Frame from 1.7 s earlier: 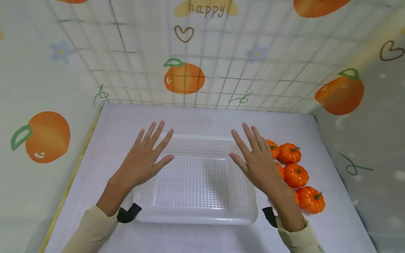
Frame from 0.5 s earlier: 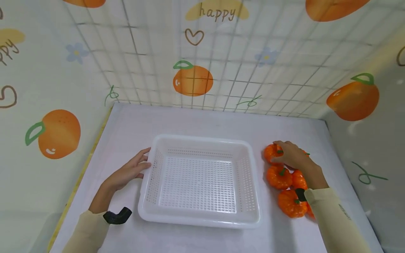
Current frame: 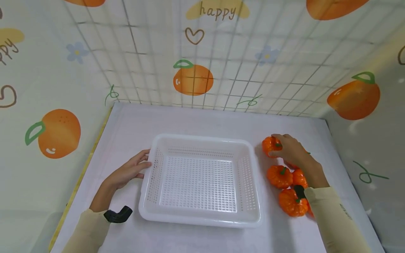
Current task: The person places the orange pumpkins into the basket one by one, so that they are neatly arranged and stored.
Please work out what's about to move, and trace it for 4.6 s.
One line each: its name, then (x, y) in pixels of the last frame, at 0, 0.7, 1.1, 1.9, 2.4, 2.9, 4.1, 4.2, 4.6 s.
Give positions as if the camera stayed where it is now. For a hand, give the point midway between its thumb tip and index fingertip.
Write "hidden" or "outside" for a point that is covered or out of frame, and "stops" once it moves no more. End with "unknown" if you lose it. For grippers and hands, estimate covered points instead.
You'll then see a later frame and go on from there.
small orange pumpkin: (272, 146) (230, 125) (194, 137) (172, 163) stops
right hand: (279, 144) (240, 126) (206, 139) (184, 164) (182, 161) (215, 142) (302, 151) stops

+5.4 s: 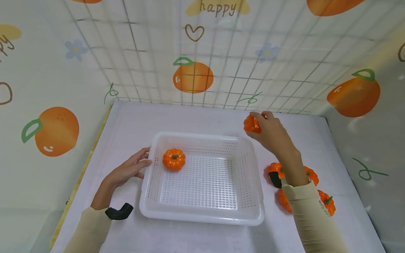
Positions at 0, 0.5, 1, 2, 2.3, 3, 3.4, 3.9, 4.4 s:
small orange pumpkin: (254, 124) (217, 130) (194, 150) (195, 159) stops
right hand: (261, 124) (226, 130) (205, 150) (205, 161) (205, 162) (223, 144) (261, 144) (290, 164) (286, 168)

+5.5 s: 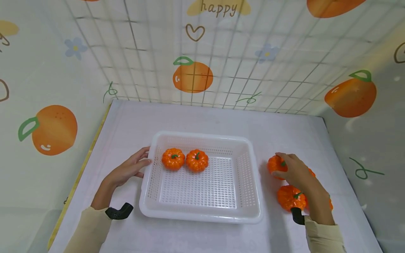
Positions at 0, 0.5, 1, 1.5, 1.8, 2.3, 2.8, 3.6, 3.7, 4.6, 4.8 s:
small orange pumpkin: (278, 167) (275, 156) (264, 148) (241, 146) (228, 150) (221, 158) (220, 160) stops
right hand: (282, 162) (279, 153) (269, 145) (249, 144) (236, 149) (229, 157) (228, 161) (229, 158) (231, 156) (268, 154) (280, 160)

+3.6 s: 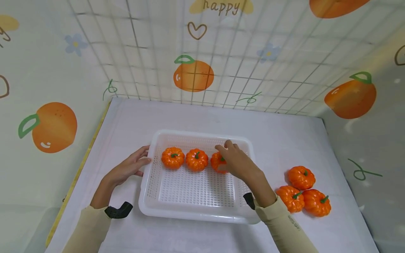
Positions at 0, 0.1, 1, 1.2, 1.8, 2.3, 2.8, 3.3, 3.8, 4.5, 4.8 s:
small orange pumpkin: (290, 199) (290, 199) (290, 199) (290, 199) (289, 198) (289, 198) (290, 187) (283, 169) (254, 154) (215, 150) (200, 152)
right hand: (229, 158) (231, 156) (268, 154) (280, 160) (292, 186) (293, 191) (294, 182) (287, 165) (260, 152) (223, 152) (209, 154)

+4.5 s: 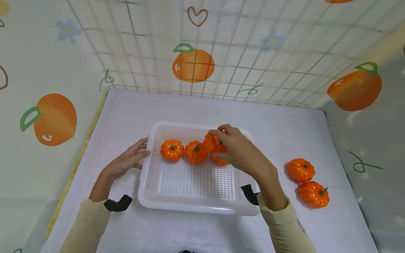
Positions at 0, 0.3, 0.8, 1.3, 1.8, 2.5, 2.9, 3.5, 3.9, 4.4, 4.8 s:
small orange pumpkin: (215, 143) (200, 145) (179, 162) (170, 171) stops
right hand: (224, 146) (209, 147) (189, 162) (181, 173) (180, 175) (182, 173) (203, 159) (265, 147) (296, 151) (306, 162) (305, 163)

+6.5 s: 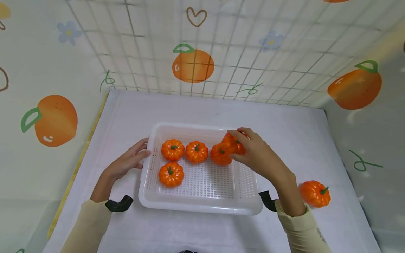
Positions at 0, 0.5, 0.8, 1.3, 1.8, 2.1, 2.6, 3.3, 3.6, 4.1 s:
small orange pumpkin: (234, 143) (208, 159) (200, 167) (195, 172) (194, 174) (195, 175) stops
right hand: (241, 145) (216, 162) (209, 168) (204, 174) (204, 177) (205, 177) (206, 176) (210, 170) (231, 157) (285, 159)

